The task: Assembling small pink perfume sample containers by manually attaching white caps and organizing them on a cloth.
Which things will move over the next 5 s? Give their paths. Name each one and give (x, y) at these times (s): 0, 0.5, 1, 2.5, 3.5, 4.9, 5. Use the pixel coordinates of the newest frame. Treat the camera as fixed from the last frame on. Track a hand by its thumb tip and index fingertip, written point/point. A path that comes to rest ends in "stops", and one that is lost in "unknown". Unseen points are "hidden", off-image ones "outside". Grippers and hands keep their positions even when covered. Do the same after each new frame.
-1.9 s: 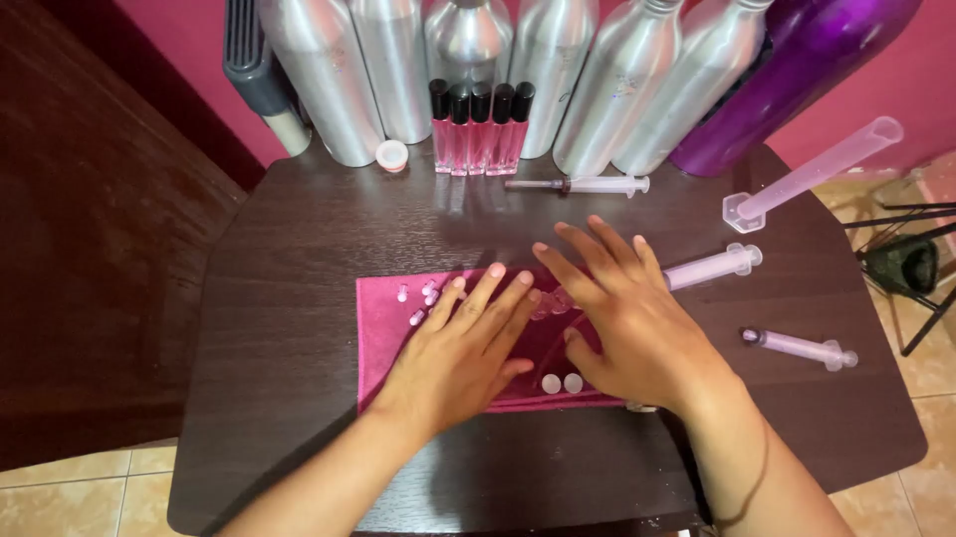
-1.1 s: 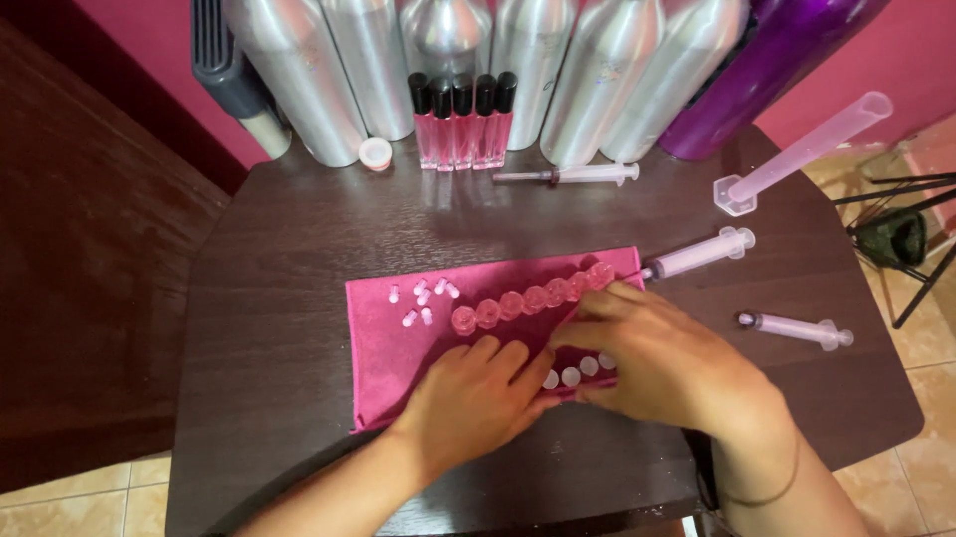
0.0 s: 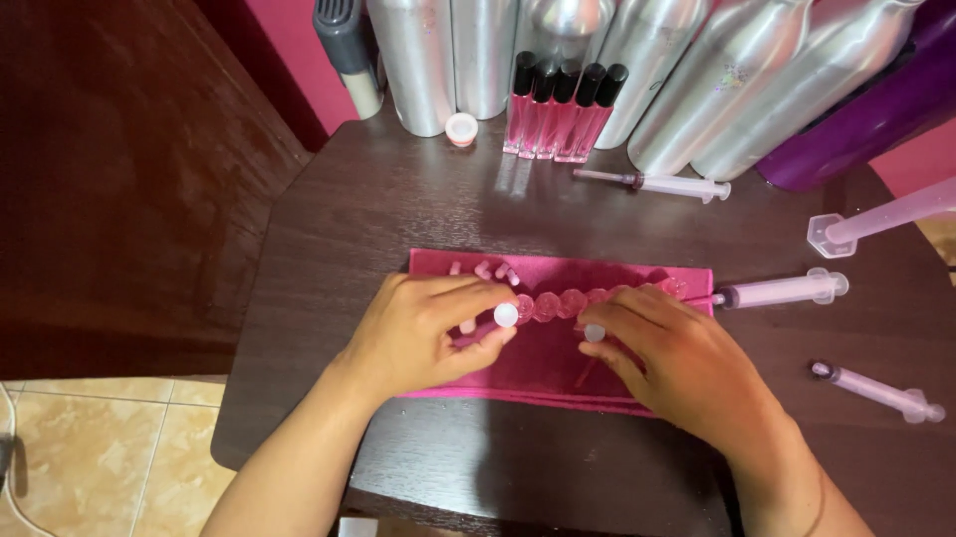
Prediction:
silver cap with white top: (506, 315) (509, 327) (525, 302) (484, 295) (501, 304) (525, 300) (525, 300)
silver cap with white top: (595, 333) (612, 314) (595, 296) (604, 307) (581, 307) (557, 303) (557, 303)
left hand: (508, 318)/(512, 301) (515, 332)/(510, 323) (531, 310)/(530, 283) (483, 303)/(497, 287) (516, 309)/(509, 290) (533, 321)/(550, 264) (534, 317)/(549, 263)
right hand: (587, 345)/(589, 326) (605, 326)/(601, 303) (599, 301)/(582, 278) (610, 317)/(600, 288) (601, 310)/(576, 289) (615, 320)/(607, 293) (632, 376)/(624, 340)

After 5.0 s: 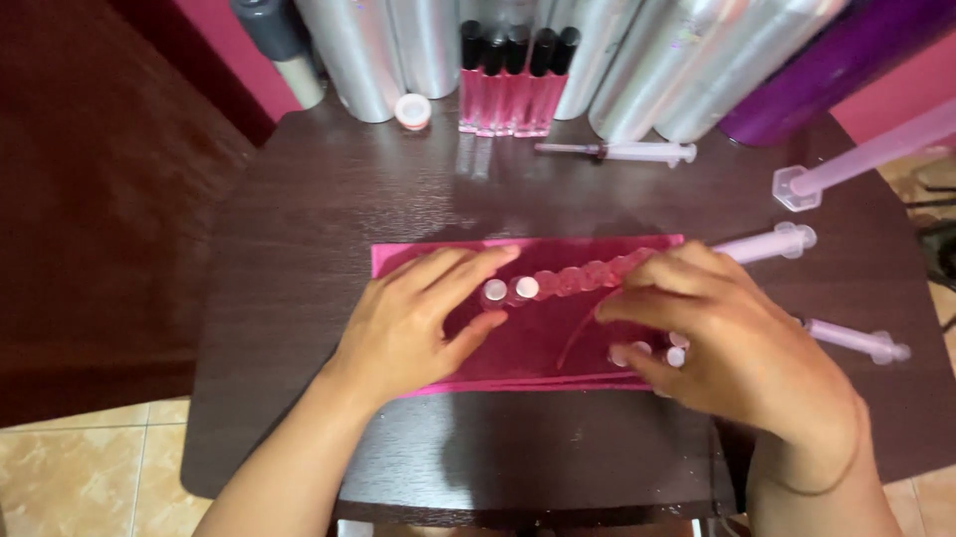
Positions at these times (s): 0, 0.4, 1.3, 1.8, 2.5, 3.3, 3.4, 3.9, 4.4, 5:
silver cap with white top: (618, 355) (622, 345) (558, 281) stops
silver cap with white top: (641, 351) (641, 351) (641, 351) (641, 351) (619, 308) (577, 274) (576, 275) (586, 278) stops
silver cap with white top: (675, 357) (675, 357) (675, 357) (675, 357) (675, 357) (675, 357) (675, 357) (675, 357) (669, 297) (623, 261)
left hand: (505, 307)/(514, 249) (501, 305)/(500, 247) (518, 352)/(535, 268) (514, 362)/(542, 275) (526, 355)/(550, 275) (517, 350)/(541, 267) (516, 350)/(540, 269) (519, 342)/(535, 263) (523, 342)/(537, 265) (513, 357)/(544, 272)
right hand: (610, 354)/(599, 320) (626, 359)/(611, 350) (556, 297)/(569, 292) (592, 313)/(591, 291) (617, 326)/(634, 323) (582, 286)/(584, 284) (583, 288)/(587, 286) (657, 341)/(671, 314) (691, 325)/(693, 322) (631, 270)/(625, 255)

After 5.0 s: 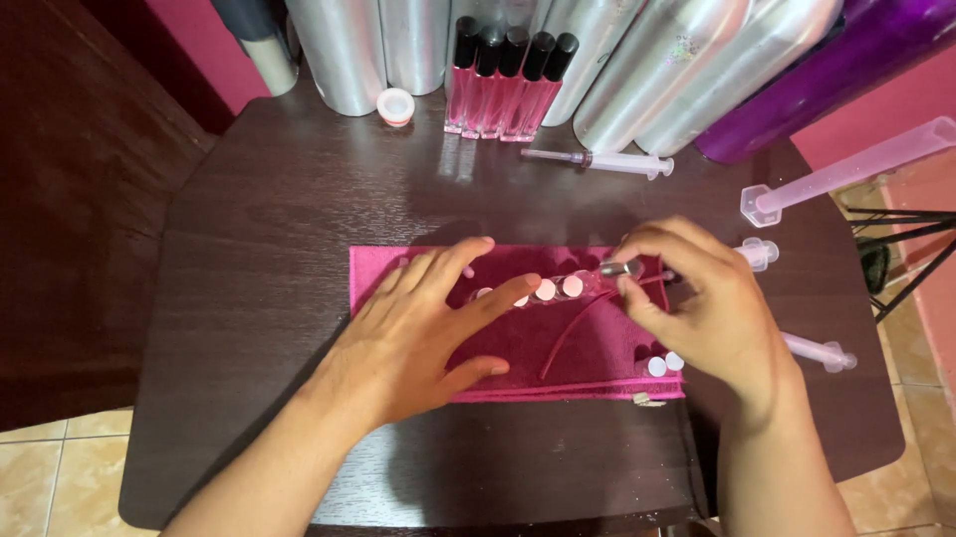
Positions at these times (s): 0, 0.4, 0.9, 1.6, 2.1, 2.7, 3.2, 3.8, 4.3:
silver cap with white top: (484, 294) (484, 294) (484, 294) (484, 294) (484, 294) (501, 310) (498, 318) hidden hidden
silver cap with white top: (520, 298) (520, 298) (520, 298) (520, 298) (520, 298) (530, 299) (528, 303) (500, 346) (480, 379)
silver cap with white top: (572, 286) (572, 286) (572, 286) (572, 286) (572, 286) (585, 292) (583, 288) (580, 292) (532, 362)
silver cap with white top: (618, 270) (602, 279) (607, 281) (607, 281) (607, 281) (609, 287) (611, 292) (607, 294) (555, 362)
left hand: (499, 364)/(535, 279) (505, 358)/(536, 275) (503, 347)/(528, 269) (518, 331)/(525, 250) (538, 321)/(546, 251) (532, 316)/(549, 272) (531, 315)/(548, 277) (544, 393)/(578, 382) (490, 390)/(479, 383)
right hand: (620, 278)/(614, 263) (599, 298)/(589, 261) (650, 385)/(636, 340) (641, 359)/(623, 320) (572, 317)/(575, 259) (576, 308)/(569, 280) (585, 309)/(576, 267) (595, 312)/(590, 283) (543, 373)/(529, 352)

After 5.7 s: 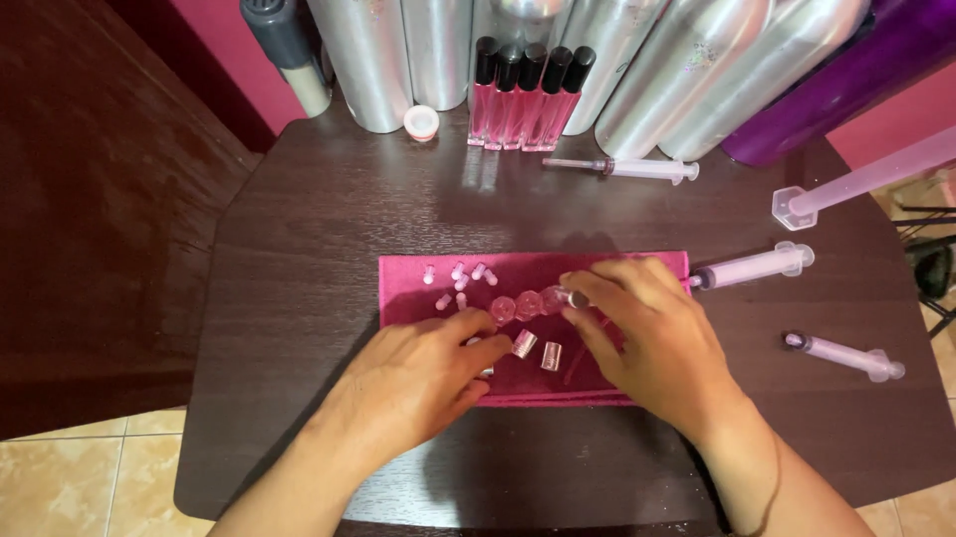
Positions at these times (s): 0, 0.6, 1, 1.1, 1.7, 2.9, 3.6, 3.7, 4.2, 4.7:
silver cap with white top: (485, 371) (478, 352) (477, 371) stops
silver cap with white top: (574, 298) (579, 348) stops
small pink glass vial: (651, 277) (651, 277) (651, 277) (651, 277) (651, 277) (648, 275) (701, 257) (741, 242) outside outside
left hand: (479, 387)/(506, 346) (501, 359)/(490, 333) (494, 333)/(488, 304) (493, 329)/(487, 301) (497, 325)/(499, 286) (500, 329)/(491, 287) (500, 329)/(493, 285) (496, 327)/(492, 286) stops
right hand: (570, 310)/(568, 280) (595, 354)/(586, 354) (594, 356)/(571, 348) (600, 357)/(570, 343) (599, 365)/(571, 343) (655, 296)/(642, 258) (701, 281)/(692, 250) (747, 272)/(736, 222) outside outside

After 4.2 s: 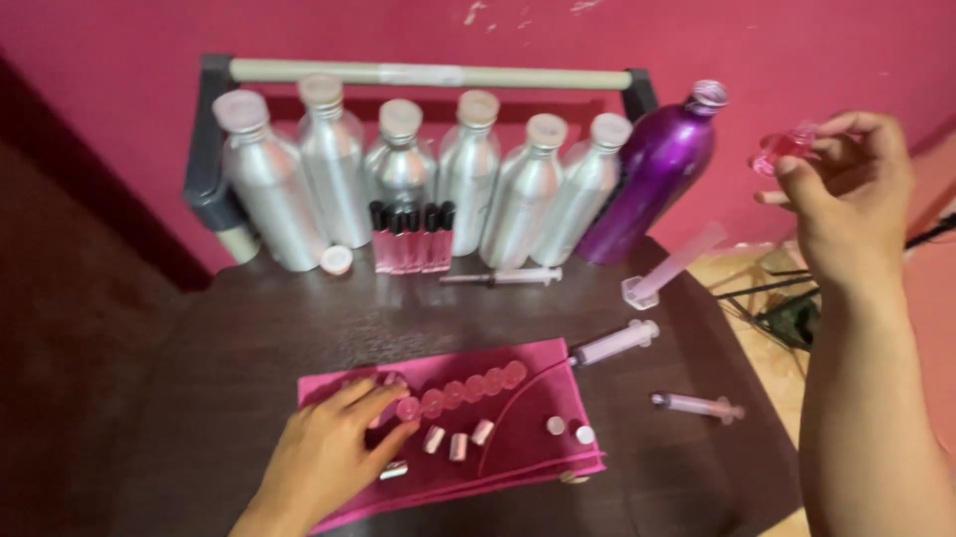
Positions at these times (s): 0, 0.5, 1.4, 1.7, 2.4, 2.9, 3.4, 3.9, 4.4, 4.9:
small pink glass vial: (784, 149) (749, 229) (751, 235) (752, 230) (739, 234) (737, 240) (744, 237) stops
right hand: (786, 157)/(822, 131) (756, 240)/(762, 215) (754, 245)/(738, 223) (758, 243)/(736, 214) (748, 241)/(752, 221) (744, 250)/(754, 234) (750, 247)/(766, 230) (751, 248)/(771, 231) stops

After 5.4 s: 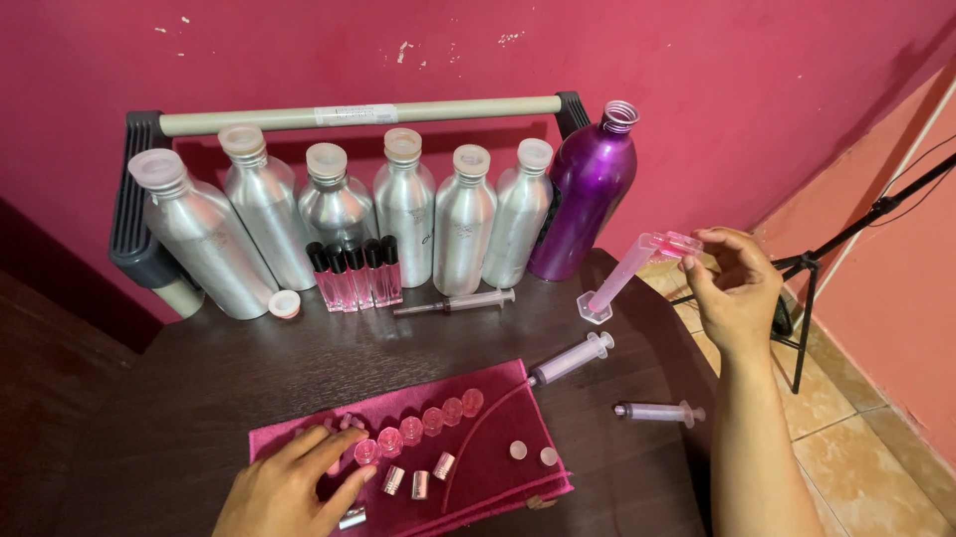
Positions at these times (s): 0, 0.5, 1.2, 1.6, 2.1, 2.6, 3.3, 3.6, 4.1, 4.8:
small pink glass vial: (678, 245) (674, 250) (621, 305) (670, 187) (655, 122) (649, 113) (641, 89) (638, 94) (638, 83) (641, 95)
right hand: (685, 257)/(702, 237) (677, 261)/(690, 239) (621, 320)/(628, 277) (674, 189)/(690, 165) (663, 138)/(661, 112) (667, 126)/(654, 105) (646, 84)/(641, 64) (639, 92)/(633, 88) (641, 79)/(640, 55) (630, 90)/(655, 88)

